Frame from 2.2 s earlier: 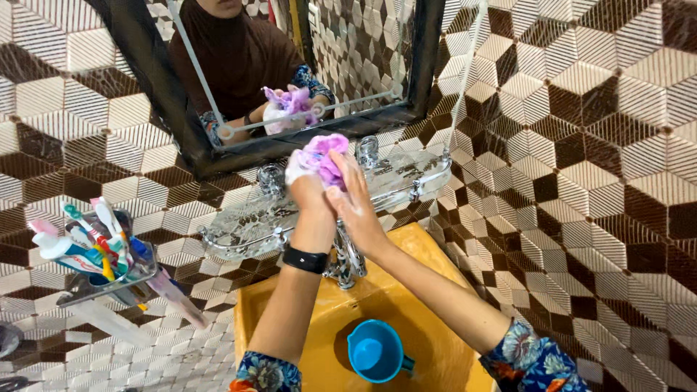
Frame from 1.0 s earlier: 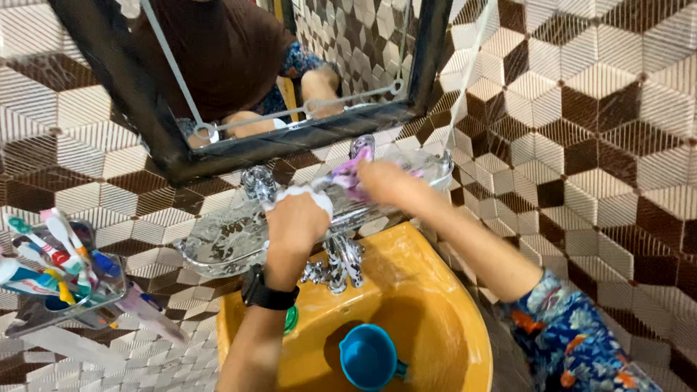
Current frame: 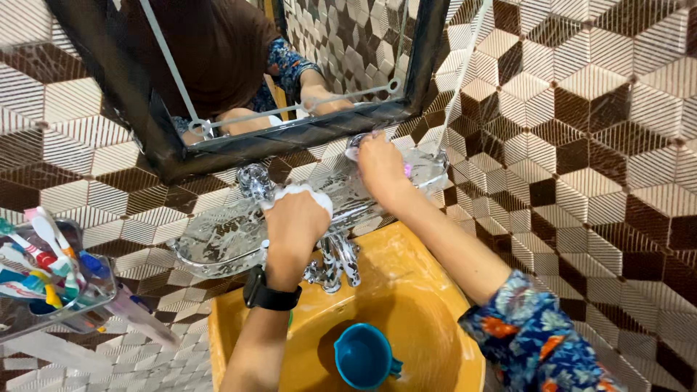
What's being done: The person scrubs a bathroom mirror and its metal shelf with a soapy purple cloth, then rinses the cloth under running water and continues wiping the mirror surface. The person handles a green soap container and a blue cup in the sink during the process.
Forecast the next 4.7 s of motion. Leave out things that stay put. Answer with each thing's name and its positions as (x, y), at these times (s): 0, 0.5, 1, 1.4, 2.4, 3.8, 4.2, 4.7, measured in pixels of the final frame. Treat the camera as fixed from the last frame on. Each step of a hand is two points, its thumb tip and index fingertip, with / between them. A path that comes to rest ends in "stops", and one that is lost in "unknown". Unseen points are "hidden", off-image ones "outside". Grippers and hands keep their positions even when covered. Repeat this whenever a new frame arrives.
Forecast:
soapy purple cloth: (376, 159) (322, 176) (271, 213) (328, 214) (224, 229) (309, 220) (299, 221) (299, 218)
left hand: (314, 200)/(311, 206) (301, 201)/(299, 211) (253, 234)/(251, 251) (245, 230)/(245, 254) (186, 287)/(188, 261) (265, 216)/(262, 242) (265, 218)/(263, 247) (267, 217)/(265, 233)
right hand: (370, 155)/(372, 148) (330, 159)/(333, 153) (261, 218)/(258, 211) (323, 222)/(307, 212) (207, 221)/(198, 213) (298, 218)/(303, 211) (292, 226)/(297, 215) (288, 219)/(294, 214)

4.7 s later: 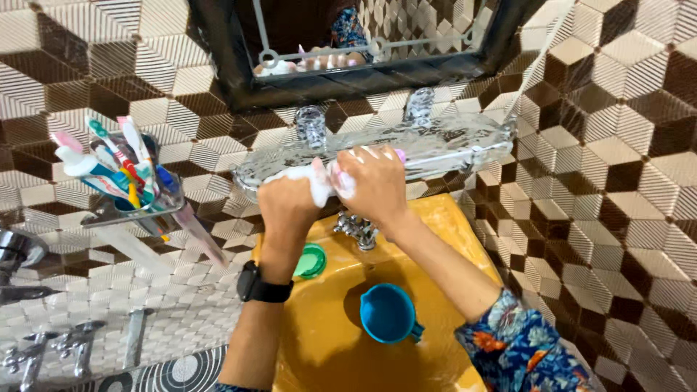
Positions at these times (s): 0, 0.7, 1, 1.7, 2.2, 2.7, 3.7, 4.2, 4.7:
soapy purple cloth: (348, 174) (480, 141) (492, 146) (478, 144) (475, 159) (514, 144) (351, 193) (392, 230) (378, 217)
left hand: (320, 166)/(316, 182) (407, 162)/(381, 182) (414, 160)/(389, 182) (414, 158)/(394, 182) (405, 166)/(388, 187) (343, 177)/(333, 181) (309, 186)/(305, 192) (354, 234)/(354, 205) (388, 228)/(356, 203)
right hand: (338, 173)/(345, 169) (478, 136)/(487, 134) (496, 123)/(514, 103) (479, 145)/(489, 133) (462, 158)/(473, 156) (531, 104)/(528, 96) (344, 193)/(355, 180) (378, 234)/(393, 216) (409, 252)/(400, 203)

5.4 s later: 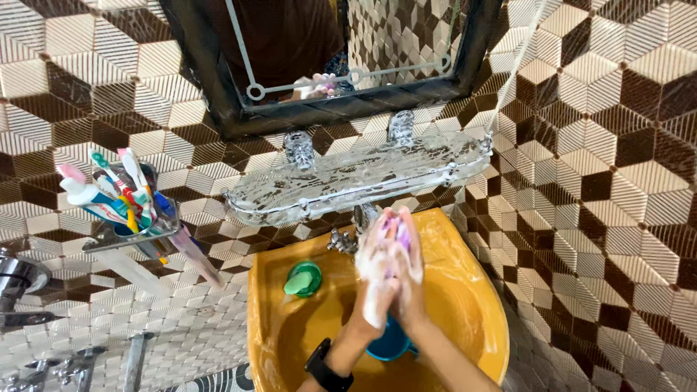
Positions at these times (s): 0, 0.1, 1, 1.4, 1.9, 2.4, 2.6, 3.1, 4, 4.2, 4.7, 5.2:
soapy purple cloth: (396, 232) (398, 226) (373, 198) (364, 202) (383, 210) (471, 174) (485, 154) (475, 168) (407, 151) (436, 144) (395, 148) (300, 185)
left hand: (402, 273)/(406, 248) (403, 254)/(396, 220) (346, 228)/(350, 200) (343, 232)/(346, 201) (367, 229)/(370, 201) (450, 171)/(433, 181) (450, 171)/(433, 181) (448, 169)/(431, 185) (379, 185)/(356, 206) (378, 182)/(354, 205) (349, 188)/(326, 206) (284, 194)/(280, 216)
right hand: (398, 250)/(407, 214) (400, 237)/(403, 211) (383, 217)/(378, 197) (383, 222)/(372, 200) (383, 226)/(374, 212) (467, 181)/(471, 170) (484, 159)/(487, 145) (479, 169)/(478, 158) (410, 153)/(409, 149) (426, 148)/(429, 142) (388, 154)/(385, 146) (306, 189)/(296, 177)

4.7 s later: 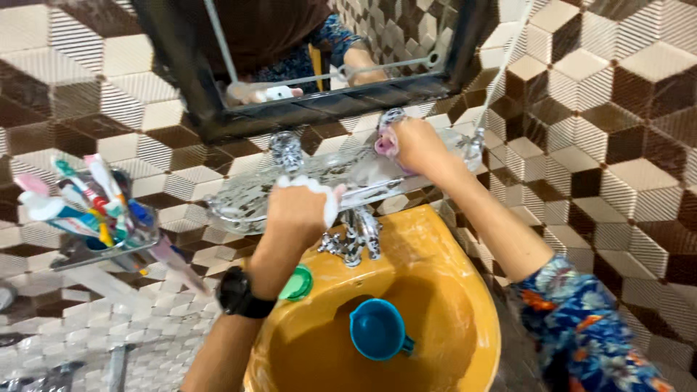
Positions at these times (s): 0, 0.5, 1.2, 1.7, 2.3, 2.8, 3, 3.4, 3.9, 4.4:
soapy purple cloth: (388, 146) (293, 186) (337, 175) (302, 191) (258, 220) (413, 163) (421, 153) (325, 212) (321, 207) (398, 179)
left hand: (344, 189)/(320, 207) (277, 196)/(273, 219) (280, 198)/(277, 217) (279, 209)/(280, 215) (142, 239)/(172, 201) (194, 223)/(203, 189) (240, 209)/(244, 188) (301, 188)/(296, 205) (302, 194)/(297, 199) (295, 198)/(294, 208)
right hand: (381, 152)/(377, 144) (299, 190)/(288, 177) (340, 184)/(331, 174) (307, 199)/(295, 191) (251, 209)/(243, 209) (393, 150)/(391, 150) (407, 126)/(403, 135) (326, 197)/(311, 176) (327, 194)/(318, 176) (405, 173)/(406, 162)

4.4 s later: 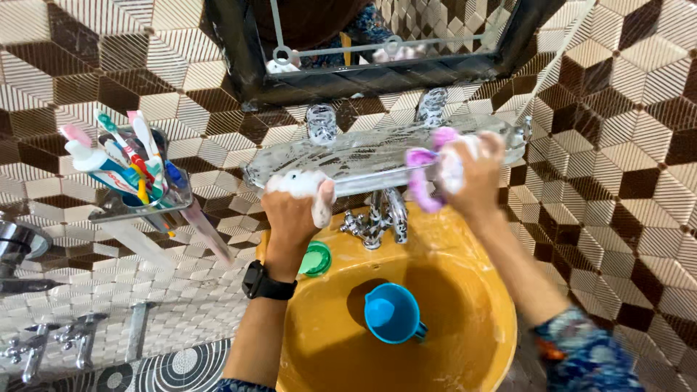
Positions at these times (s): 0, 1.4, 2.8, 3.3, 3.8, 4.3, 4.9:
soapy purple cloth: (433, 169) (419, 234) (502, 157) (492, 158) (457, 237) (416, 261) (430, 248)
left hand: (330, 178)/(327, 189) (407, 205)/(412, 201) (403, 193)/(418, 176) (409, 195)/(424, 174) (447, 250)/(444, 218) (404, 242)/(409, 235) (424, 268)/(424, 234)
right hand: (441, 163)/(444, 152) (466, 262)/(459, 213) (502, 174)/(497, 161) (496, 187)/(494, 168) (470, 237)/(478, 205) (456, 281)/(427, 266) (421, 268)/(427, 242)

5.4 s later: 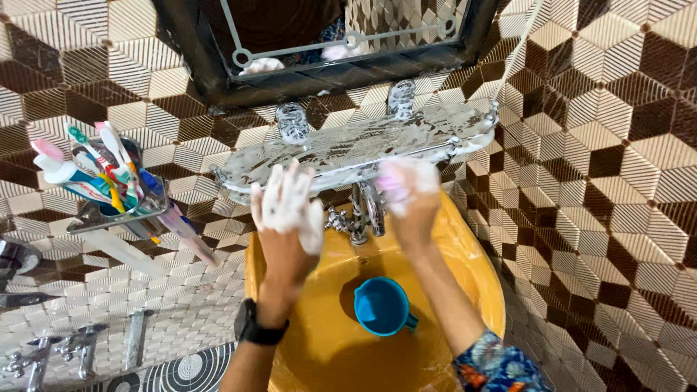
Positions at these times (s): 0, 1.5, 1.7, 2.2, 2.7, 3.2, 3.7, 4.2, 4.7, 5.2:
soapy purple cloth: (394, 185) (387, 189) (350, 198) (308, 186) (321, 182) (538, 134) (487, 125) (490, 104) (406, 124) (358, 137)
left hand: (315, 203)/(314, 175) (321, 175)/(316, 179) (305, 177)/(300, 172) (281, 178)/(276, 188) (277, 172)/(272, 188) (350, 158)/(343, 163) (434, 166)/(429, 168) (456, 157)/(434, 163) (413, 158)/(392, 169) (361, 180)/(348, 193)
right hand: (393, 175)/(392, 157) (378, 182)/(379, 176) (348, 199)/(339, 186) (312, 193)/(299, 178) (333, 185)/(325, 166) (546, 124)/(527, 118) (477, 114)/(481, 109) (491, 103)/(490, 96) (404, 140)/(415, 151) (348, 137)/(342, 140)

